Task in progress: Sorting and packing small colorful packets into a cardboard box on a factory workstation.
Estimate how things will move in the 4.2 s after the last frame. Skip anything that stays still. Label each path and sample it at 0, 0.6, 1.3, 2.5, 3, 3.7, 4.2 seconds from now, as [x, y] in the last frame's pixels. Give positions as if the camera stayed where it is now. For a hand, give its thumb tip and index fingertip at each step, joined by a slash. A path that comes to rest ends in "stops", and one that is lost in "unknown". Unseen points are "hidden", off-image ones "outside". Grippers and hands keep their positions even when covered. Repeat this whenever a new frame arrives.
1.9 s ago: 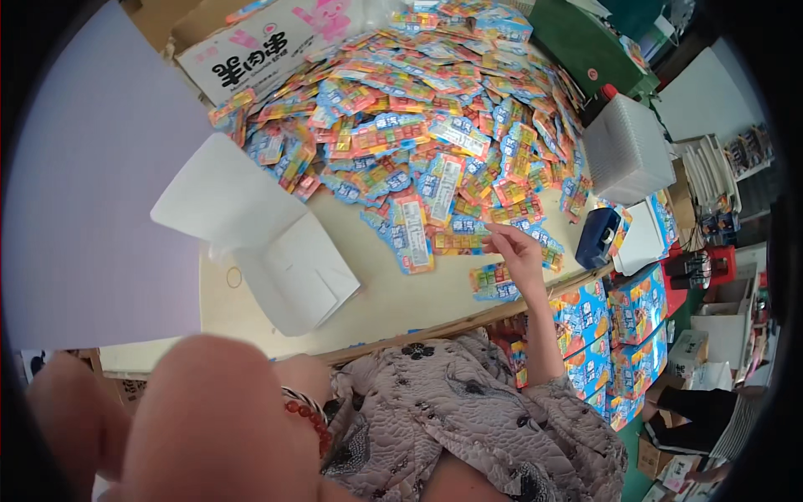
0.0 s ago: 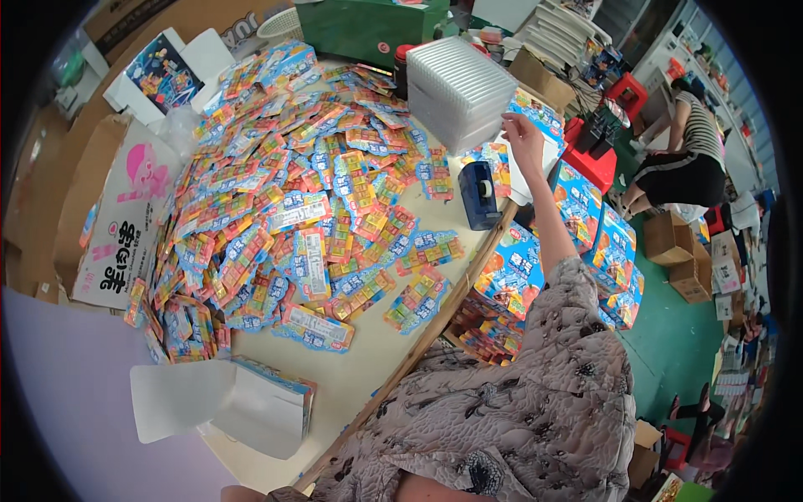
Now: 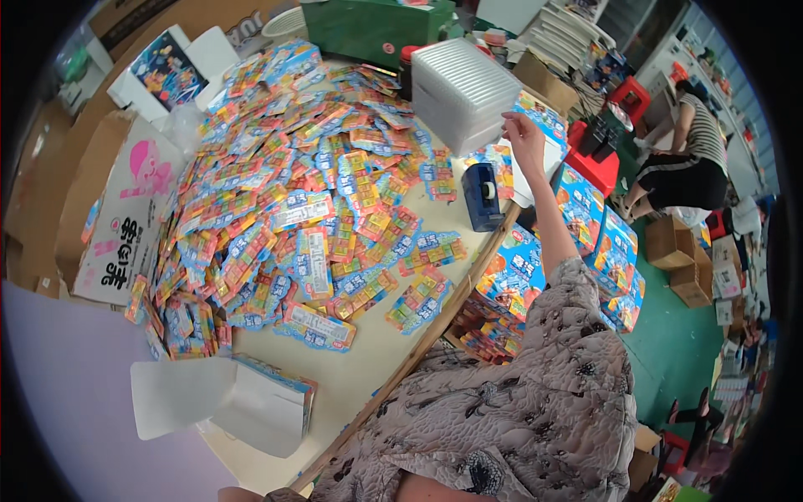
clear ribbed plastic tray: [467, 78] [467, 78] [467, 78] [457, 81] [456, 82] [455, 82] [456, 94]
left hand: outside outside [362, 324]/[331, 300] [380, 363]/[381, 342] [386, 356]/[388, 337] [388, 352]/[390, 334] [391, 350]/[392, 334]
right hand: [507, 122]/[502, 115] [411, 266]/[390, 235] [361, 306]/[348, 273] [491, 99]/[489, 96] [490, 98]/[490, 96] [490, 103]/[493, 99] [472, 73]/[476, 73]

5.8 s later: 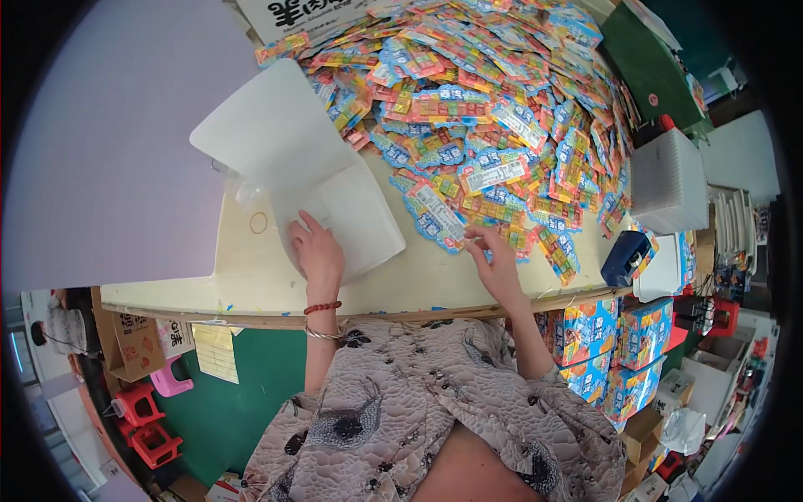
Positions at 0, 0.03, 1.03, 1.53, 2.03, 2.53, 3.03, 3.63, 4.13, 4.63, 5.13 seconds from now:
white cardboard display box: [320, 201] [320, 202] [313, 202] [314, 199] [312, 201] [286, 211] [294, 215] stops
clear ribbed plastic tray: [336, 220] [338, 221] [329, 224] [330, 221] [326, 224] [298, 232] [304, 239] stops
stack of colorful candy packets: hidden hidden hidden hidden hidden hidden [438, 219] [441, 188] [429, 221] [442, 270] [433, 276]
left hand: [325, 230]/[299, 209] [328, 230]/[302, 211] [335, 241]/[318, 216] [336, 258]/[327, 272] [347, 272]/[336, 244] [317, 262]/[302, 239] [410, 187]/[390, 187] [434, 186]/[405, 171] [419, 218]/[403, 195] [432, 278]/[438, 269] [417, 285]/[423, 244]
right hand: [471, 244]/[471, 230] [472, 246]/[473, 231] [493, 246]/[499, 222] [391, 264]/[388, 244] [374, 279]/[369, 263] [438, 240]/[457, 204] [450, 248]/[455, 224] [499, 179]/[521, 161] [506, 194]/[528, 167] [490, 224]/[490, 215] [493, 208]/[500, 205]

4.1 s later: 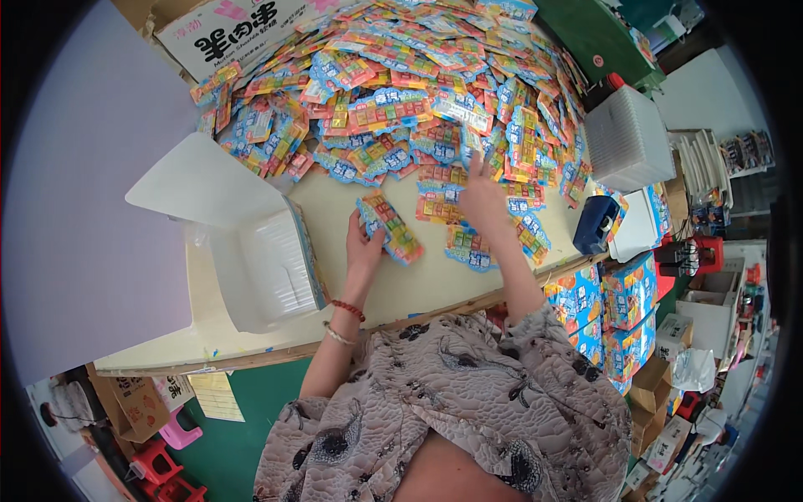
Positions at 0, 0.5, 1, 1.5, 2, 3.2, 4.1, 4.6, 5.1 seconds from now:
stack of colorful candy packets: [390, 228] [411, 276] [404, 283] [403, 271] [398, 275] [407, 266] [416, 294] [408, 277] [422, 281]
colorful candy packet: [472, 248] [472, 248] [472, 248] [472, 248] [472, 248] [472, 248] [454, 257] [415, 255] hidden
colorful candy packet: hidden hidden [448, 208] [448, 208] [448, 208] [448, 208] [448, 208] [448, 208] [431, 239]
left hand: [380, 227]/[360, 208] [404, 286]/[408, 276] [390, 295]/[387, 254] [379, 292]/[378, 263] [371, 298]/[375, 275] [392, 287]/[374, 250] [400, 306]/[393, 287] [395, 299]/[381, 273] [409, 300]/[403, 268]
right hand: [463, 186]/[481, 154] [451, 220]/[449, 211] [452, 203]/[459, 198] [508, 275]/[512, 273] [578, 263]/[579, 264] [451, 259]/[438, 241] [465, 270]/[477, 245] [438, 261]/[435, 239] [441, 251]/[450, 232]

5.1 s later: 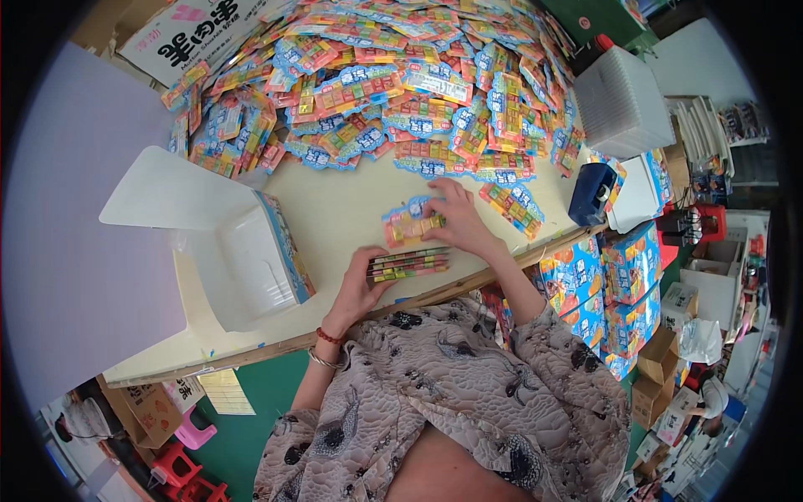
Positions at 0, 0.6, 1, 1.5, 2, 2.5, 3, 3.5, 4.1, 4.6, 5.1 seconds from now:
stack of colorful candy packets: [408, 265] [418, 253] [417, 248] [419, 246] [419, 252] [419, 254] [419, 254] [418, 257] [419, 243] [406, 251] [405, 253]
colorful candy packet: [503, 166] [503, 166] [503, 166] [503, 166] [503, 166] [503, 166] [533, 188] [474, 198] [420, 221] hidden hidden
left hand: [396, 284]/[387, 252] [406, 274]/[395, 237] [410, 273]/[394, 240] [409, 274]/[394, 240] [408, 277]/[397, 243] [405, 276]/[398, 243] [406, 277]/[398, 242] [405, 281]/[397, 248] [409, 274]/[377, 211] [390, 278]/[377, 230] [390, 279]/[382, 236]
right hand: [427, 231]/[434, 211] [516, 132]/[537, 121] [482, 123]/[518, 114] [491, 155]/[456, 111] [498, 178]/[468, 139] [507, 184]/[484, 156] [546, 205]/[540, 162] [484, 209]/[485, 183] [452, 215]/[436, 206] [438, 220]/[431, 209] [505, 191]/[504, 170]

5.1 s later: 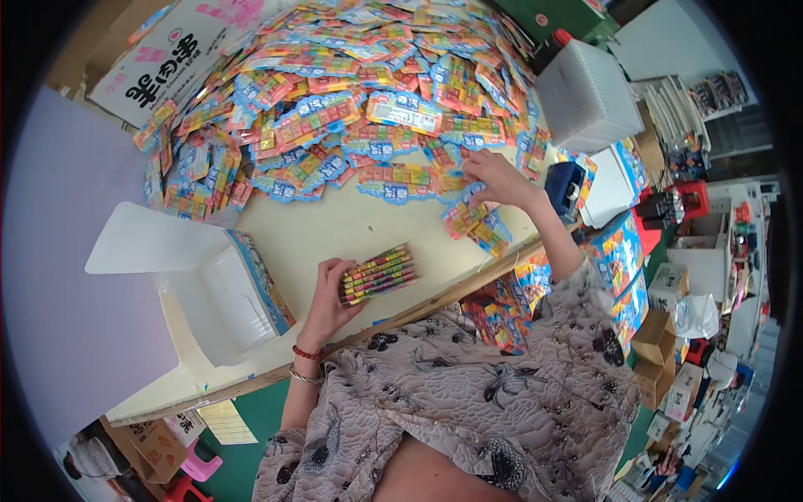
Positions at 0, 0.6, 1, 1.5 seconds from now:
stack of colorful candy packets: [378, 275] [383, 274] [379, 267] [371, 254]
colorful candy packet: [317, 118] [317, 118] [332, 175] [354, 225]
left hand: [367, 302]/[353, 261] [371, 299]/[351, 256] [367, 296]/[349, 254] [370, 285]/[334, 231]
right hand: [473, 201]/[470, 180] [353, 146]/[352, 126] [348, 183]/[342, 160] [373, 222]/[365, 210]

